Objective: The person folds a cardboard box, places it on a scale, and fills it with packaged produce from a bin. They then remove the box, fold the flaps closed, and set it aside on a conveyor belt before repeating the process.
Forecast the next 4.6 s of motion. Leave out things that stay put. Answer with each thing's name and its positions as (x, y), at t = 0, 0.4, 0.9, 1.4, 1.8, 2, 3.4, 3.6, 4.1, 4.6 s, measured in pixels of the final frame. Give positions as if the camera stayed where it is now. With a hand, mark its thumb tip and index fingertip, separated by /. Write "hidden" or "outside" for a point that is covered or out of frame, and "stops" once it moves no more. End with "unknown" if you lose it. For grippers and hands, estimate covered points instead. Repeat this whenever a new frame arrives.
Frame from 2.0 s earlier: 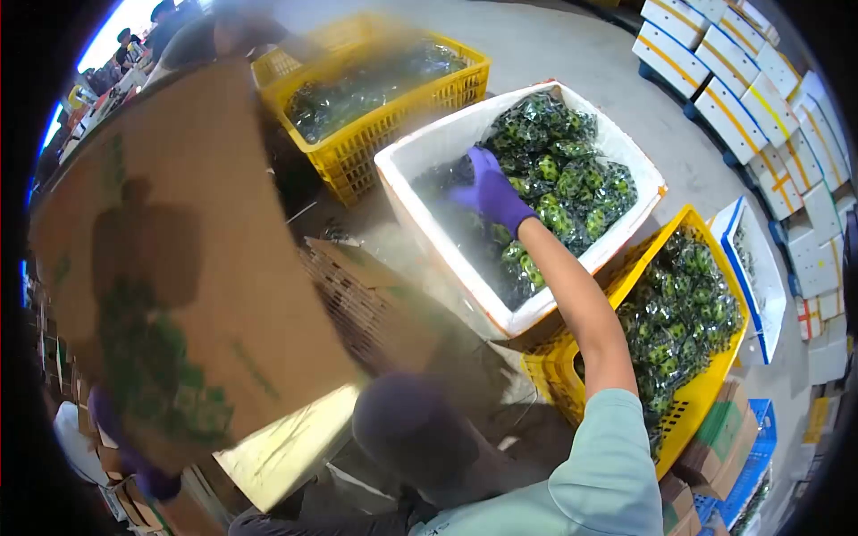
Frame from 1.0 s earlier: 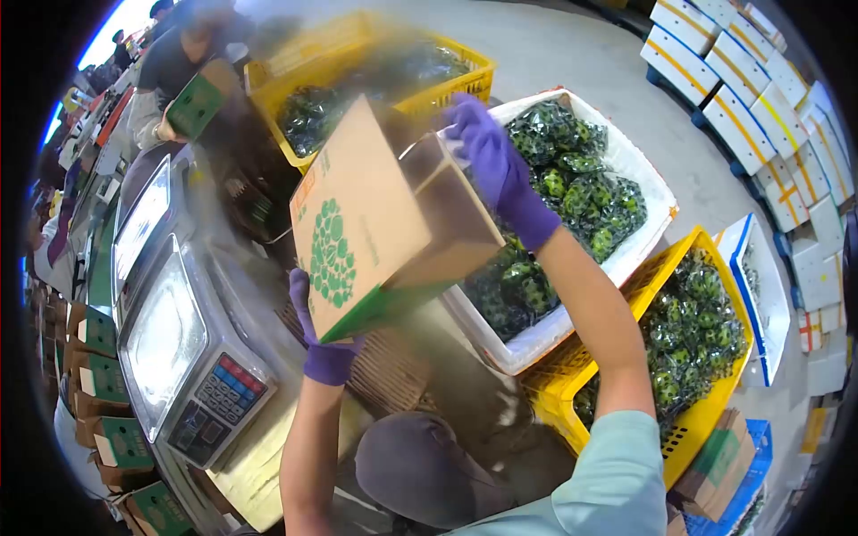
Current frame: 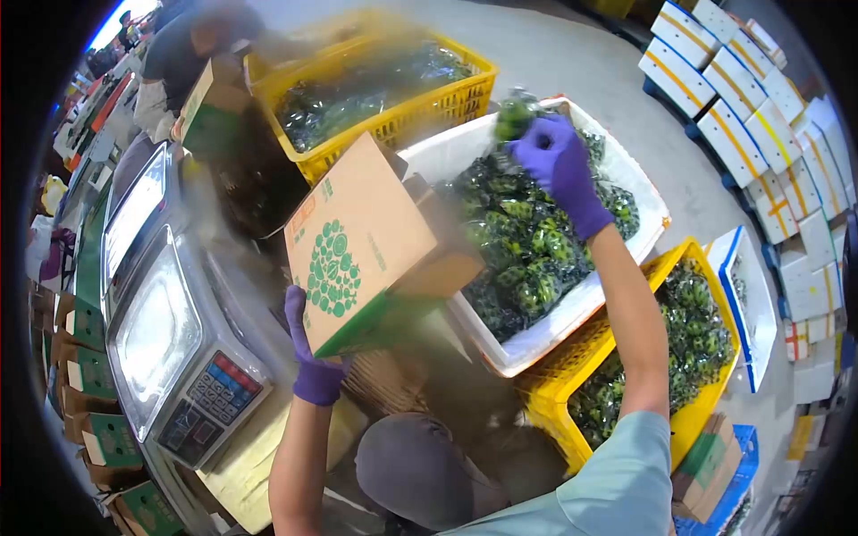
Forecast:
brown and green cardboard box: (375, 248) (363, 248) (350, 254) (366, 254) (373, 256) (374, 253) (243, 320) (142, 360) (65, 353) (93, 361)
bunch of plastic-wrapped green produce: hidden hidden (490, 237) (499, 162) (362, 234) (366, 229) hidden hidden hidden hidden
left hand: (294, 291)/(328, 267) (270, 299)/(309, 273) (257, 308)/(292, 282) (273, 310)/(306, 285) (271, 320)/(305, 293) (272, 311)/(310, 284) (207, 419)/(224, 371) (159, 459)/(154, 410) (99, 445)/(90, 392) (102, 475)/(101, 446)
right hand: (507, 159)/(521, 162) (464, 233)/(472, 191) (471, 251)/(483, 220) (525, 153)/(495, 152) (522, 207)/(541, 163) (527, 255)/(537, 207) (156, 466)/(135, 360) unknown

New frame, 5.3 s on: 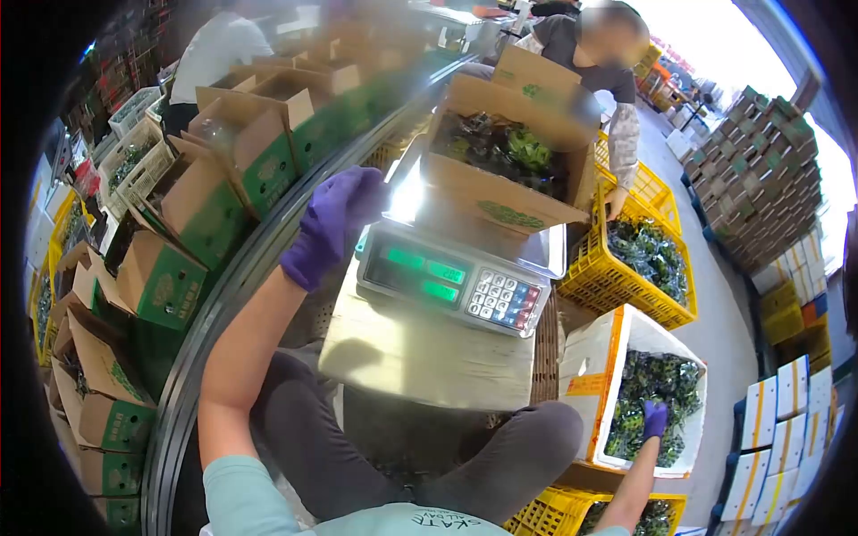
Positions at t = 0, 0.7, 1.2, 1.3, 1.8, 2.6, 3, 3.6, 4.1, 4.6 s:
brown and green cardboard box: (507, 161) (507, 161) (507, 161) (507, 161) (507, 161) (507, 161) (507, 161) (506, 170) (501, 214) (436, 362)
plastic-wrapped green produce: hidden hidden hidden hidden (691, 496) (521, 156) (521, 156) (524, 162) (528, 227) (457, 374)
left hand: (364, 180)/(381, 179) (377, 178)/(389, 179) (390, 190)/(398, 188) (391, 191)/(399, 190) (381, 182)/(394, 184) (365, 182)/(380, 178) (366, 185)/(380, 180) (409, 122)/(415, 123) (425, 189)/(434, 175) (405, 303)/(423, 276)
right hand: (645, 401)/(652, 402) (656, 448)/(665, 448) (599, 505)/(606, 506) (597, 505)/(605, 506) (688, 498)/(704, 493) (639, 190)/(646, 166) (624, 232)/(638, 206) (540, 218)/(563, 196) (564, 315)/(600, 301) (480, 432)/(510, 422)

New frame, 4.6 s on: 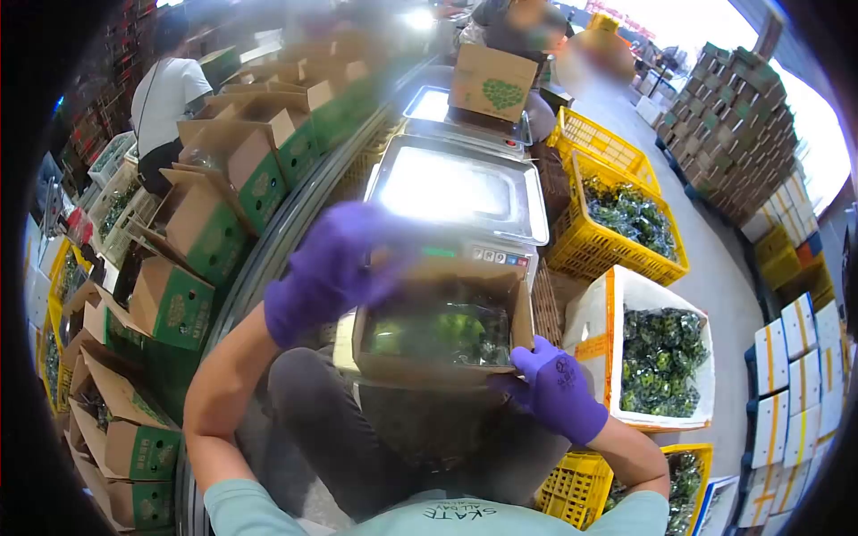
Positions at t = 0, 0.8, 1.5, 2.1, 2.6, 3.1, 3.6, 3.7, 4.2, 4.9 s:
brown and green cardboard box: (442, 328) (439, 351) (420, 332) (423, 341) (430, 378) (205, 344) (145, 381) (130, 367) (142, 364) (142, 364)
left hand: (407, 266)/(418, 241) (450, 339)/(454, 321) (457, 311)/(460, 260) (438, 380)/(446, 297) (423, 337)/(408, 289) (213, 494)/(120, 458) (192, 407)/(144, 411) (173, 405)/(143, 402) (187, 394)/(150, 413) (524, 317)/(551, 271)
right hand: (493, 386)/(519, 372) (552, 351)/(541, 320) (475, 388)/(477, 360) (450, 358)/(474, 306) (493, 407)/(477, 383) (292, 361)/(282, 340) (164, 386)/(187, 354) (154, 404)/(173, 367) (597, 248)/(593, 234) (671, 322)/(664, 314)

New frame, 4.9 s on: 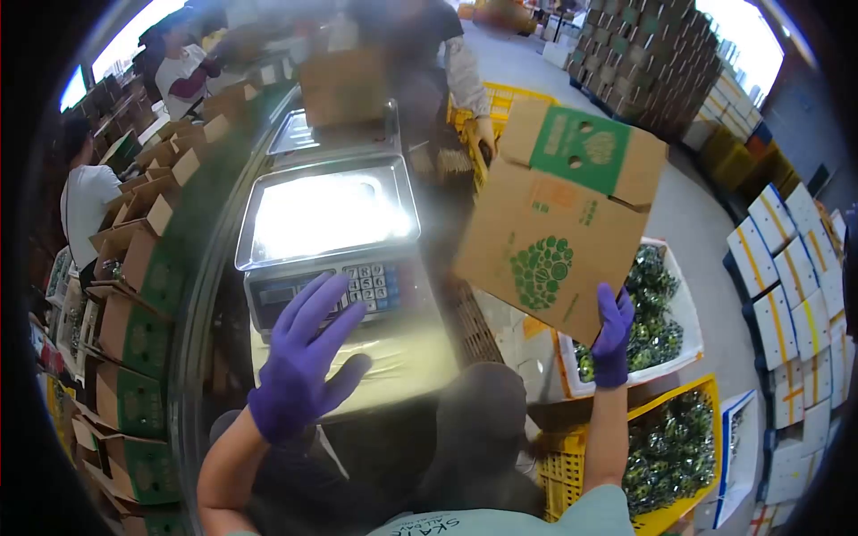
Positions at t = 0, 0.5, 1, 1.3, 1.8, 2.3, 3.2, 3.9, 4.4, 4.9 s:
brown and green cardboard box: (560, 217) (340, 321) (386, 403) (342, 391) (302, 348) (296, 370) (372, 324) (606, 302) (601, 298) (615, 283)
left hand: (354, 357)/(356, 302) (300, 439)/(296, 417) (353, 457)/(358, 371) (240, 385)/(237, 305) (327, 338)/(319, 271) (316, 335)/(297, 237) (303, 370)/(287, 253) (624, 300)/(606, 272) (619, 286)/(599, 265) (620, 268)/(601, 247)
right hand: (594, 287)/(584, 277) (511, 294)/(528, 244) (490, 319)/(499, 247) (466, 360)/(466, 330) (333, 388)/(367, 351) (337, 369)/(349, 348) (525, 272)/(549, 221) (610, 326)/(627, 334) (607, 333)/(618, 336) (613, 325)/(607, 322)

